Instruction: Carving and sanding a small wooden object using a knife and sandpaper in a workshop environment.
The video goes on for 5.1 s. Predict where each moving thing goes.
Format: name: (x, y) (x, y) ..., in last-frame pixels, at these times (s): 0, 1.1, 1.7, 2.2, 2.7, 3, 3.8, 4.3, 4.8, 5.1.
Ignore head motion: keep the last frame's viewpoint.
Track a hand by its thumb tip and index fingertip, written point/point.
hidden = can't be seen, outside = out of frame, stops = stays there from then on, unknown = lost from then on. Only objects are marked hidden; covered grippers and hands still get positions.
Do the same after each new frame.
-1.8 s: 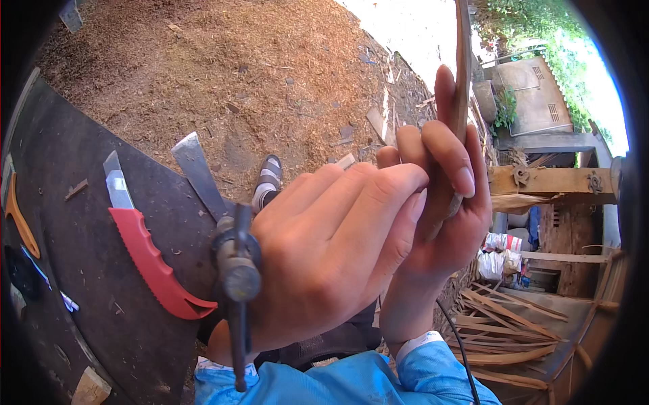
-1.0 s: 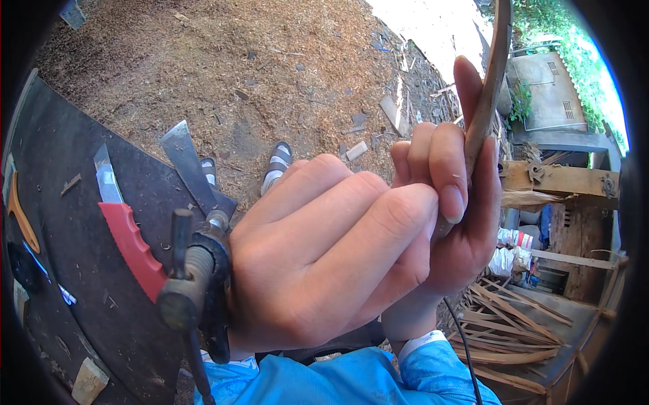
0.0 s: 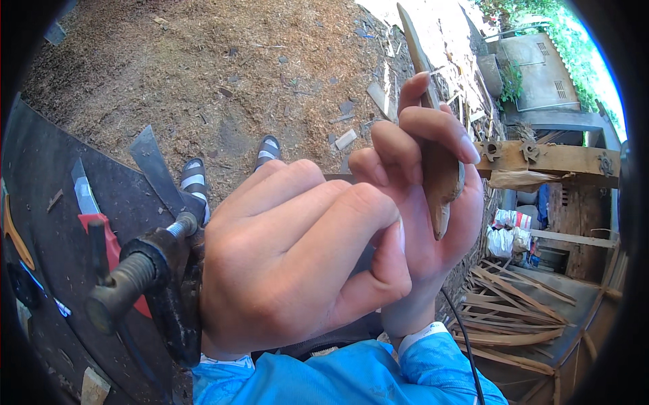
carved wooden hairpin stick: (430, 101) (436, 290) (405, 271) (408, 310) (404, 321) (404, 319) (316, 345) (354, 317) (391, 284) (411, 263)
left hand: (365, 228)/(367, 231) (412, 197)/(381, 178) (420, 341)/(405, 324) (420, 376)/(411, 371) (405, 386)/(401, 383) (400, 385)/(396, 384) (394, 364)/(388, 357) (382, 329)/(370, 299) (383, 329)/(385, 301) (374, 347)/(380, 319)
right hand: (459, 124)/(419, 70) (403, 247)/(420, 240) (369, 304)/(369, 300) (382, 311)/(372, 335) (383, 320)/(367, 342) (379, 318)/(366, 339) (365, 317)/(356, 324) (369, 297)/(365, 299) (414, 176)/(420, 174) (434, 255)/(445, 252)

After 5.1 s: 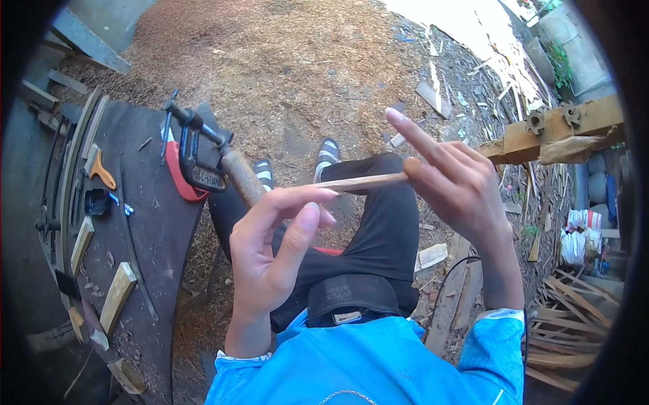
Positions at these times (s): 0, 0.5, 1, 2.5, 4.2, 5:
carved wooden hairpin stick: (390, 179) (373, 222) (386, 234) (384, 243) (391, 245) (387, 247)
left hand: (315, 212)/(328, 196) (288, 214)/(275, 210) (370, 265)/(344, 229) (251, 265)/(299, 237) (354, 294)/(333, 257) (345, 297)/(324, 266)
right hand: (415, 173)/(426, 168) (403, 204)/(393, 198) (379, 226)/(339, 228) (387, 241)/(333, 248) (379, 229)/(334, 261) (378, 234)/(327, 271)

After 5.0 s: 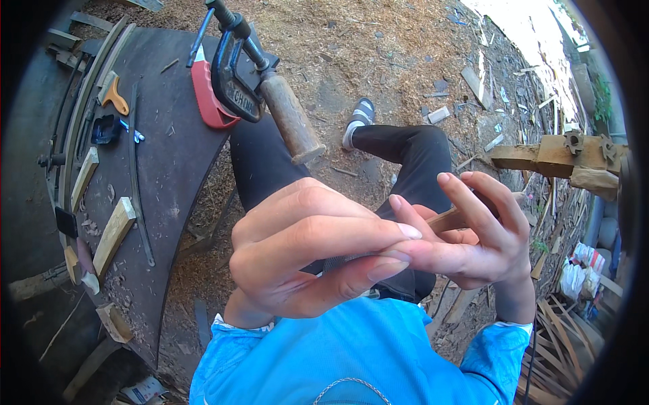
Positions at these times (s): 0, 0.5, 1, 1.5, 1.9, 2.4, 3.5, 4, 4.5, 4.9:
carved wooden hairpin stick: (442, 222) (438, 222) (435, 212) (452, 66) (345, 41) (308, 15) (276, 22) (277, 26) (296, 22) (262, 23)
left hand: (406, 274)/(385, 230) (403, 279)/(384, 233) (395, 236)/(383, 203) (248, 175)/(253, 156) (274, 142)/(236, 97) (300, 71)/(237, 36) (286, 71)/(268, 23) (291, 80)/(274, 28) (303, 62)/(265, 15) (299, 70)/(267, 19)
right hand: (429, 204)/(373, 236) (424, 214)/(381, 236) (416, 217)/(390, 223) (417, 76)/(411, 67) (353, 22)/(333, 18) (306, 9)/(299, 9) (281, 17)/(273, 4) (282, 32)/(276, 12) (293, 15)/(295, 9) (277, 25)/(253, 8)

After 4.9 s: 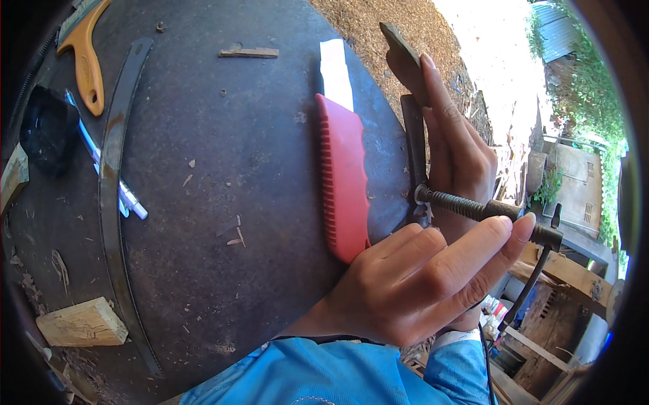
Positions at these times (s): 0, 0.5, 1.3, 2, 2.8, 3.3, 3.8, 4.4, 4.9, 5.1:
carved wooden hairpin stick: (421, 93) (446, 156) (430, 111) (429, 105) (438, 144) (427, 105) (427, 102) (420, 107) (459, 152) (489, 144)
left hand: (475, 261)/(518, 228) (484, 266)/(512, 244) (481, 256)/(517, 228) (467, 254)/(516, 223) (467, 256)/(516, 229) (478, 256)/(521, 228) (470, 249)/(513, 221) (475, 252)/(506, 225) (474, 248)/(514, 221) (474, 255)/(516, 213)
right hand: (435, 115)/(430, 66) (452, 115)/(452, 91) (441, 117)/(436, 86) (438, 116)/(438, 75) (441, 123)/(431, 88) (439, 121)/(438, 75) (437, 119)/(440, 76) (428, 129)/(428, 85) (460, 166)/(451, 137) (493, 187)/(482, 157)

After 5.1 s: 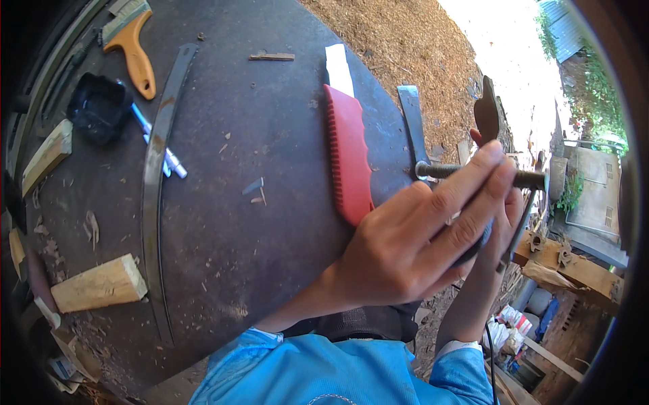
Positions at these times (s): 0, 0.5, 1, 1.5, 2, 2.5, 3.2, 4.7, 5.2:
carved wooden hairpin stick: (490, 132) (490, 236) (489, 282) (472, 264) (474, 288) (441, 304) (442, 127) (183, 398) (184, 404)
left hand: (477, 224)/(505, 174) (444, 375)/(454, 376) (494, 291)/(493, 246) (470, 279)/(476, 257) (470, 315)/(473, 293) (439, 324)/(436, 282) (434, 295)/(440, 280) (182, 399)/(203, 391) outside/(206, 400)
right hand: (496, 171)/(485, 146) (475, 245)/(512, 223) (464, 287)/(499, 262) (456, 281)/(476, 255) (452, 299)/(459, 281) (432, 307)/(458, 297) (452, 146)/(446, 116) (169, 369)/(115, 370) (49, 302)/(36, 291)

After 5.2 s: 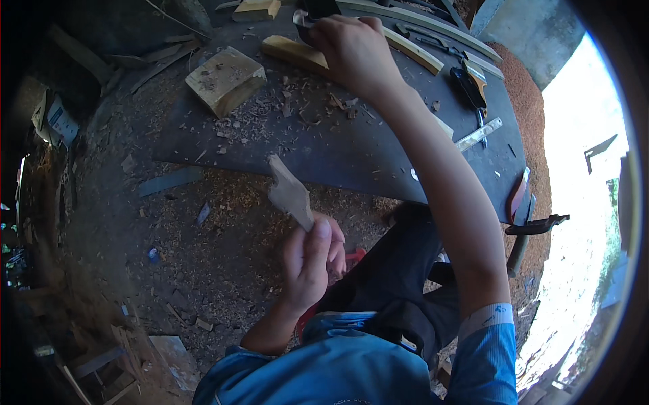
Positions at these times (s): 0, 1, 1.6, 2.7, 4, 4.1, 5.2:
carved wooden hairpin stick: (306, 221) (510, 256) (502, 261) (512, 306) (502, 314) stops
curled maroon sandpaper sheet: (307, 24) (548, 270) (536, 252) (536, 297) (531, 306) (531, 305) (534, 311)
left hand: (321, 224)/(341, 240) (507, 265)/(504, 256) (500, 269)/(489, 266) (508, 312)/(511, 305) (499, 318)/(494, 313) (499, 318)/(494, 313) (497, 325)/(502, 316)
right hand: (320, 49)/(317, 33) (535, 287)/(544, 278) (521, 266)/(530, 259) (520, 308)/(531, 297) (506, 316)/(527, 302) (506, 316)/(527, 302) (519, 319)/(526, 306)

